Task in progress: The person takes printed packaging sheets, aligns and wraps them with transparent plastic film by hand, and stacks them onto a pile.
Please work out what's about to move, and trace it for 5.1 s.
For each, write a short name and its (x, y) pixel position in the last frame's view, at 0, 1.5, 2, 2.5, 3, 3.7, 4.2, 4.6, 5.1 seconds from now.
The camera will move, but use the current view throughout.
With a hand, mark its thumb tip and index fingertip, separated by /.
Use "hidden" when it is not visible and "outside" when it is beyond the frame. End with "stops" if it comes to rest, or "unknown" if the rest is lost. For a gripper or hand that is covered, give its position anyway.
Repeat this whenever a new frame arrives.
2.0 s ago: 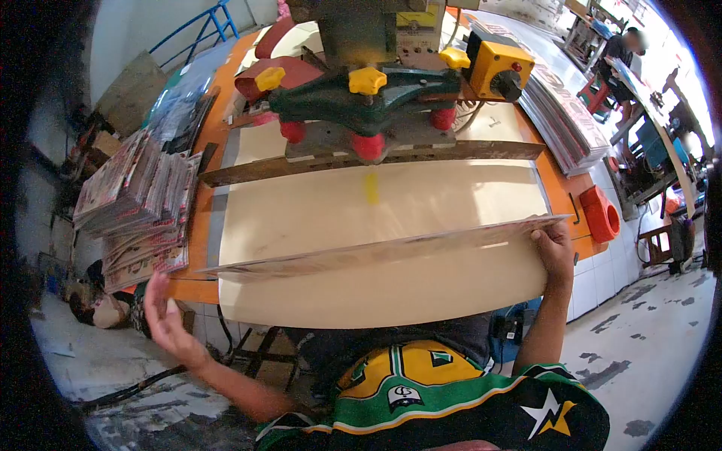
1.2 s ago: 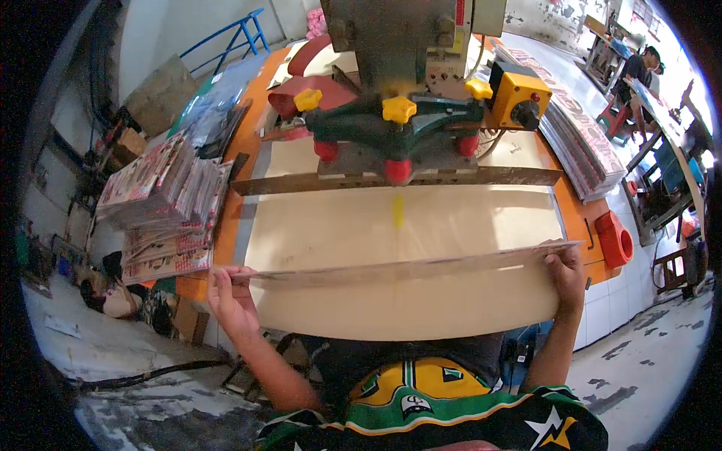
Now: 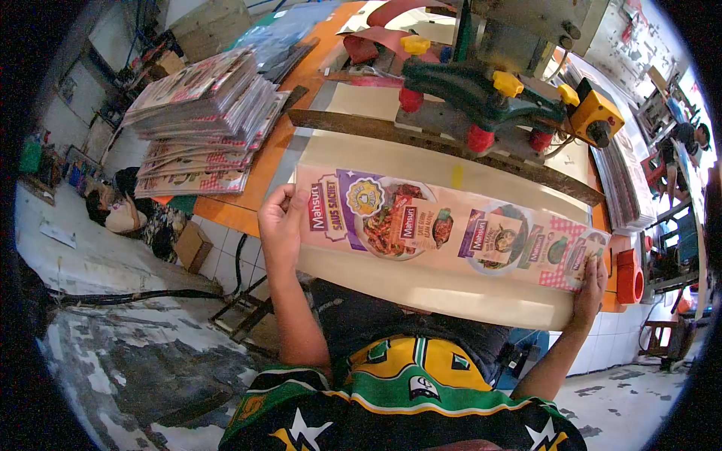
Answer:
long printed packaging sheet in clear film: (460, 229) (153, 75) (186, 83) (185, 82) (184, 84) (188, 79) stops
left hand: (302, 187)/(307, 195) (120, 89)/(128, 87) (150, 97)/(157, 109) (150, 98)/(159, 109) (150, 100)/(157, 110) (154, 101)/(159, 108) (131, 122)/(134, 124) (290, 225)/(299, 224) (309, 220)/(320, 231)
right hand: (594, 259)/(586, 254) (486, 269)/(478, 276) (484, 268)/(480, 273) (488, 267)/(481, 272) (487, 268)/(480, 275) (486, 283)/(477, 284) (642, 252)/(634, 252) (660, 217)/(661, 217) (655, 213)/(658, 217)

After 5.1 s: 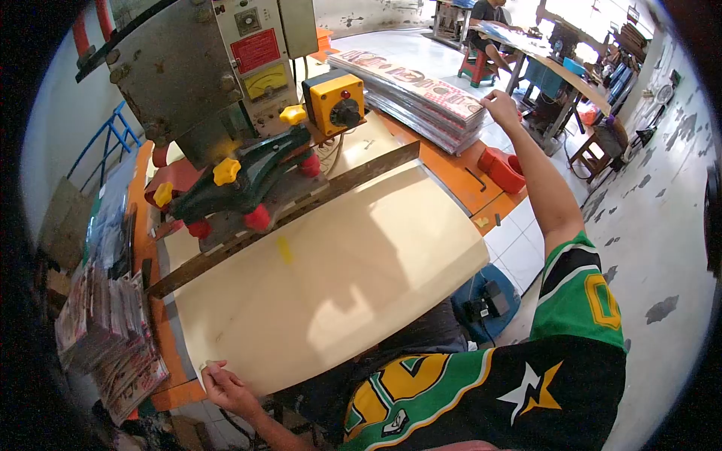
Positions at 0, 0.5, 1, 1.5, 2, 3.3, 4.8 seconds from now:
long printed packaging sheet in clear film: (415, 79) (423, 80) (418, 79) (492, 90) (479, 147) (312, 277) (309, 287)
left hand: (208, 365)/(224, 365) (212, 365)/(226, 364) (214, 364)/(227, 364) (211, 358)/(226, 364) (252, 342)/(264, 339) (171, 325)/(178, 318) (166, 319)/(176, 315)
right hand: (481, 100)/(487, 100) (483, 85)/(487, 88) (487, 92)/(486, 94) (588, 130)/(582, 126) (599, 178)/(590, 172) (397, 188)/(385, 193) (398, 193)/(385, 194)

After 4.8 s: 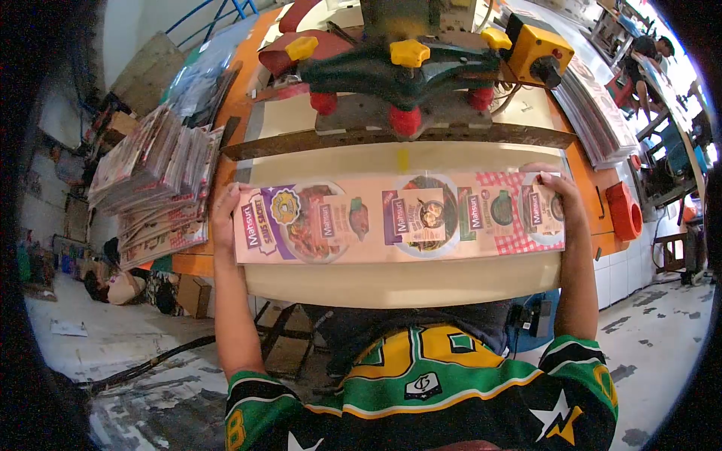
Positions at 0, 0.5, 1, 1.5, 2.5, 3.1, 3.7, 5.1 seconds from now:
long printed packaging sheet in clear film: (406, 216) (404, 217) (402, 217) (399, 219) (396, 219) (398, 219) (400, 226) (436, 215)
left hand: (233, 188)/(247, 187) (233, 187)/(246, 190) (232, 189)/(247, 188) (235, 188)/(248, 189) (232, 185)/(252, 187) (233, 186)/(252, 189) (233, 186)/(255, 188) (219, 230)/(235, 217)
right hand: (546, 175)/(531, 168) (548, 171)/(530, 170) (551, 170)/(531, 166) (551, 176)/(535, 169) (551, 187)/(526, 176) (556, 177)/(530, 177) (553, 187)/(528, 187) (588, 204)/(573, 195)

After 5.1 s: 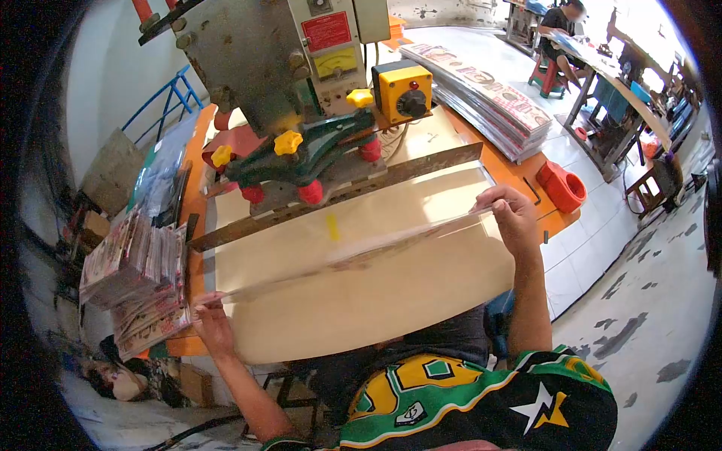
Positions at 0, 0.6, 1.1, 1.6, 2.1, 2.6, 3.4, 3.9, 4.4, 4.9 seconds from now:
long printed packaging sheet in clear film: (355, 259) (352, 274) (361, 261) (379, 295) (387, 304) (378, 285) (359, 259) (361, 245) (354, 226) (355, 226)
left hand: (198, 309)/(209, 297) (197, 312)/(208, 308) (196, 312)/(203, 307) (199, 316)/(205, 316) (200, 314)/(208, 313) (199, 310)/(210, 306) (226, 309)/(224, 306) (234, 281)/(232, 270) (235, 258)/(234, 254) (234, 259)/(233, 257)
right hand: (495, 201)/(482, 198) (490, 191)/(486, 203) (493, 192)/(486, 201) (506, 213)/(493, 212) (515, 223)/(495, 224) (498, 214)/(485, 215) (484, 224)/(481, 219) (469, 208)/(467, 196) (458, 190)/(457, 184) (457, 188)/(455, 182)

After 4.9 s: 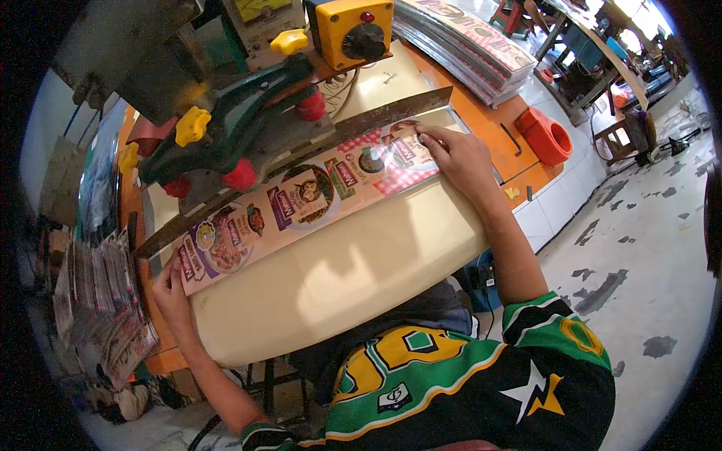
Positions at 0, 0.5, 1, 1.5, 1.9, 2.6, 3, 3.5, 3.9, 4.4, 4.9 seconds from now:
long printed packaging sheet in clear film: (302, 198) (299, 200) (300, 199) (298, 200) (299, 201) (281, 214) (280, 215) (302, 204) stops
left hand: (177, 261)/(177, 256) (176, 259)/(174, 251) (178, 261)/(176, 254) (178, 261)/(177, 254) (177, 264)/(177, 255) (177, 266)/(176, 257) (176, 266)/(176, 258) (181, 270)/(179, 262) (185, 279)/(182, 271) stops

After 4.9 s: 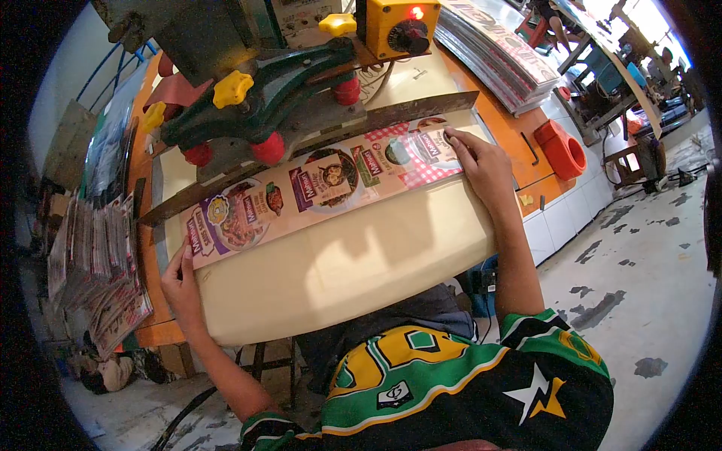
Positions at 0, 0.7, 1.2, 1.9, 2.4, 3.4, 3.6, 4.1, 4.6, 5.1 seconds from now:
long printed packaging sheet in clear film: (319, 183) (319, 182) (319, 181) (320, 181) (320, 182) (296, 195) (296, 195) (319, 182) stops

